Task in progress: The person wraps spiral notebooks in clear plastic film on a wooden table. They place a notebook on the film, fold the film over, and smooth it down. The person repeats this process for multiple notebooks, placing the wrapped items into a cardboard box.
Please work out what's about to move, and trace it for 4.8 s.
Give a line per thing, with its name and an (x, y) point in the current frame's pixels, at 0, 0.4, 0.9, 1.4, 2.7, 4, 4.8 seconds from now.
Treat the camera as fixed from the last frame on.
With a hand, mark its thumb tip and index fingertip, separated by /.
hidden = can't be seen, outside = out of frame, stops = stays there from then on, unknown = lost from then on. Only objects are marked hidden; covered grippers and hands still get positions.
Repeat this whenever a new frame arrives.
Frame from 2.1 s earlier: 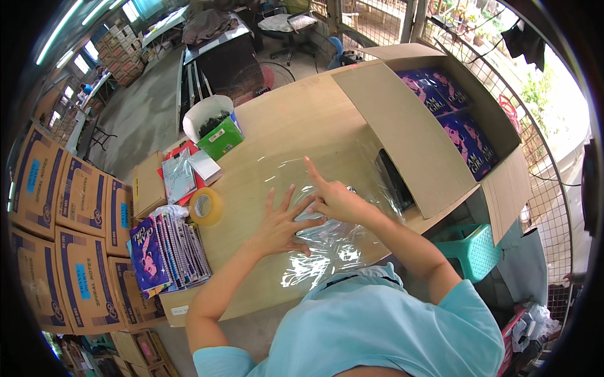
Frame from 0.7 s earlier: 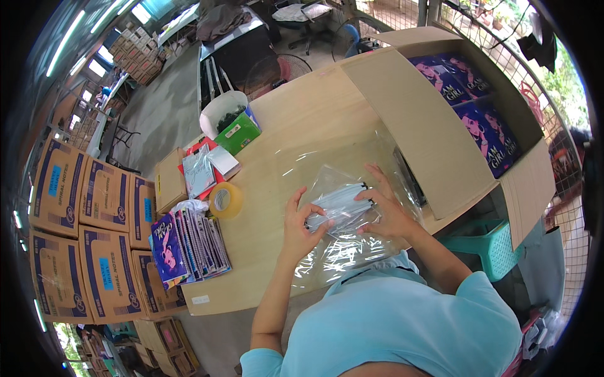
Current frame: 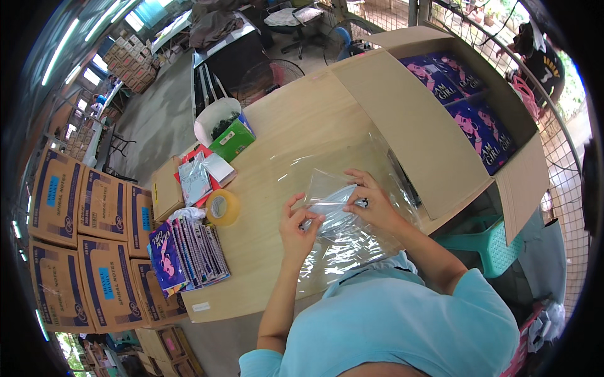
plastic-wrapped bundle of spiral notebooks: (334, 209) (335, 207) (338, 211) (348, 205) (331, 205) (308, 205) (314, 207)
left hand: (325, 219)/(317, 217) (323, 212)/(317, 209) (327, 225)/(322, 204) (337, 227)/(331, 197) (311, 215)/(295, 192) (318, 229)/(274, 217) (308, 251)/(311, 217)
right hand: (347, 213)/(349, 201) (342, 201)/(333, 179) (354, 232)/(344, 231) (434, 192)/(438, 183) (347, 235)/(338, 229) (332, 224)/(337, 178) (341, 183)/(339, 179)

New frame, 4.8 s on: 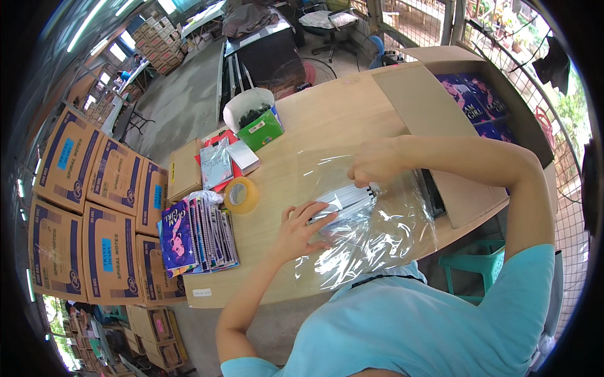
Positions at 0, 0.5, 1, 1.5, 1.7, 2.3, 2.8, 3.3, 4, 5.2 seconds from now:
left hand: (327, 250)/(336, 216) (321, 256)/(342, 215) (330, 255)/(341, 207) (327, 255)/(341, 214) (326, 254)/(341, 213) (341, 250)/(351, 214) (329, 255)/(344, 216) (335, 244)/(340, 216) (329, 236)/(312, 203) (323, 217)/(321, 217)
right hand: (370, 185)/(368, 181) (345, 211)/(339, 202) (335, 206)/(331, 170) (380, 226)/(373, 205) (423, 237)/(423, 230) (437, 182)/(438, 180) (415, 210)/(414, 197) (333, 201)/(332, 150) (357, 217)/(357, 206) (351, 224)/(346, 223)

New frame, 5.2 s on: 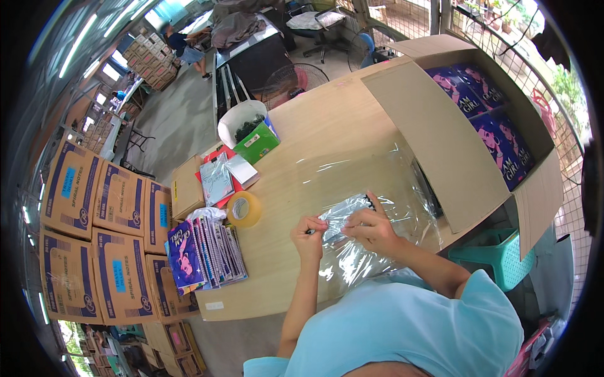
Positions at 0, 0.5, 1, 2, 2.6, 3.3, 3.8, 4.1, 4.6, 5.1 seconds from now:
plastic-wrapped bundle of spiral notebooks: (343, 217) (333, 202) (343, 209) (343, 202) (342, 202) (338, 204) (496, 115) (531, 93) (515, 128) (479, 83)
clear plastic film sheet: (366, 219) (366, 219) (366, 219) (366, 219) (366, 219) (366, 219) (366, 219) (366, 219) (366, 219) (347, 222)
left hand: (324, 226)/(322, 227) (316, 214)/(313, 216) (331, 220)/(327, 193) (335, 216)/(328, 184) (335, 218)/(328, 185) (337, 264)/(360, 254) (339, 188)/(343, 202) (293, 201)/(277, 181) (333, 256)/(318, 232) (348, 277)/(325, 260)
right hand: (351, 232)/(346, 232) (355, 217)/(342, 198) (356, 223)/(343, 221) (460, 189)/(461, 185) (365, 220)/(364, 229) (382, 201)/(365, 205) (520, 113)/(513, 115) (543, 92)/(543, 74) (517, 136)/(516, 118) (383, 274)/(368, 244)

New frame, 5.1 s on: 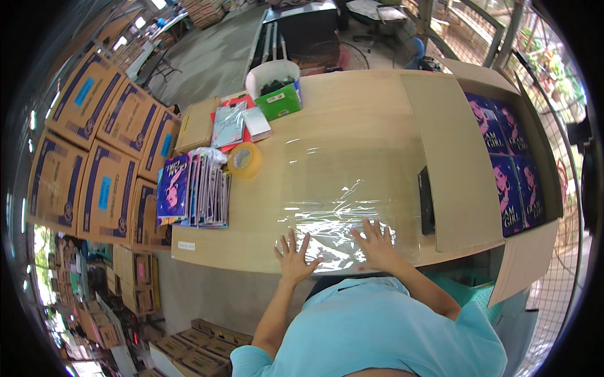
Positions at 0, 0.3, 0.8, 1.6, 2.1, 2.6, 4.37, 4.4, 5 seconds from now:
stack of spiral notebooks with pink-blue back: (176, 187) (176, 187) (176, 187) (186, 186) (199, 180) (312, 226) (344, 224) (343, 224) (335, 215)
left hand: (323, 259)/(306, 235) (320, 279)/(310, 252) (316, 271)/(309, 245) (165, 193)/(170, 204) (180, 186)/(184, 195) (293, 242)/(277, 206) (317, 236)/(328, 236) (316, 236)/(328, 236) (310, 231)/(324, 231)
right hand: (356, 268)/(352, 234) (379, 280)/(362, 252) (348, 275)/(343, 247) (212, 191)/(223, 185) (202, 179)/(208, 180) (348, 195)/(334, 182) (332, 196)/(347, 195) (330, 196)/(346, 195) (316, 196)/(336, 189)

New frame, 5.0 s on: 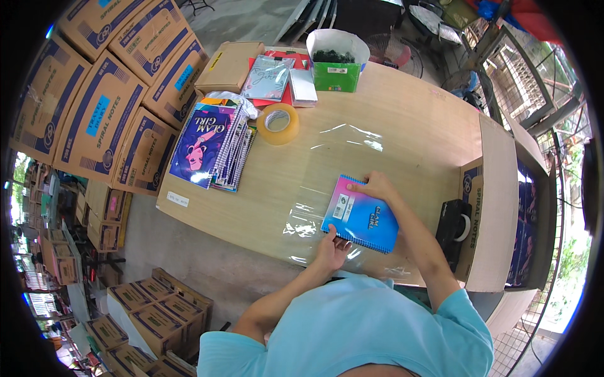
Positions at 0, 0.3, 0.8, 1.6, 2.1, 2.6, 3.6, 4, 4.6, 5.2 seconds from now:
clear plastic film sheet: (351, 198) (351, 198) (351, 212) (360, 212) (357, 205) (360, 201) (352, 205) stops
left hand: (329, 223)/(341, 226) (334, 231)/(338, 234) (327, 250)/(330, 245) (335, 230)/(337, 224) (316, 202)/(317, 199) (363, 261)/(374, 239) (360, 274)/(369, 250) (357, 273)/(368, 249) (357, 268)/(367, 247) (360, 263)/(366, 241)
right hand: (348, 189)/(365, 187) (349, 190)/(367, 182) (342, 268)/(347, 244) (356, 248)/(366, 227) (393, 232)/(396, 225) (401, 215)/(404, 211) (347, 183)/(357, 192) (370, 159)/(370, 156) (368, 161)/(367, 156) (373, 164)/(372, 160)

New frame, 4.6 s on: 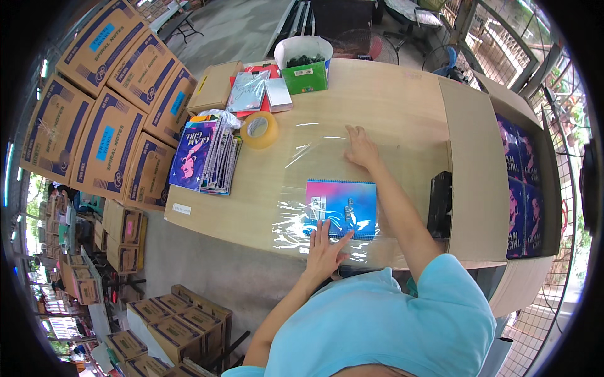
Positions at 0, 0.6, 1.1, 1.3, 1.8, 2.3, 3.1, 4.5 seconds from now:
stack of spiral notebooks with pink-blue back: (341, 208) (341, 207) (344, 206) (345, 207) (352, 206) stops
clear plastic film sheet: (340, 193) (344, 195) (348, 199) (350, 200) (350, 207) (351, 207) (350, 211) (355, 211)
left hand: (348, 255)/(352, 232) (349, 250)/(349, 225) (357, 248)/(353, 220) (353, 249)/(352, 220) (360, 240)/(350, 206) (349, 243)/(348, 209) (339, 224)/(346, 206) (352, 258)/(362, 220)
right hand: (348, 150)/(347, 146) (351, 151)/(350, 148) (346, 204)/(342, 201) (345, 217)/(344, 213) (348, 216)/(346, 213) (349, 220)/(348, 210) (341, 236)/(346, 211) (442, 243)/(440, 242)

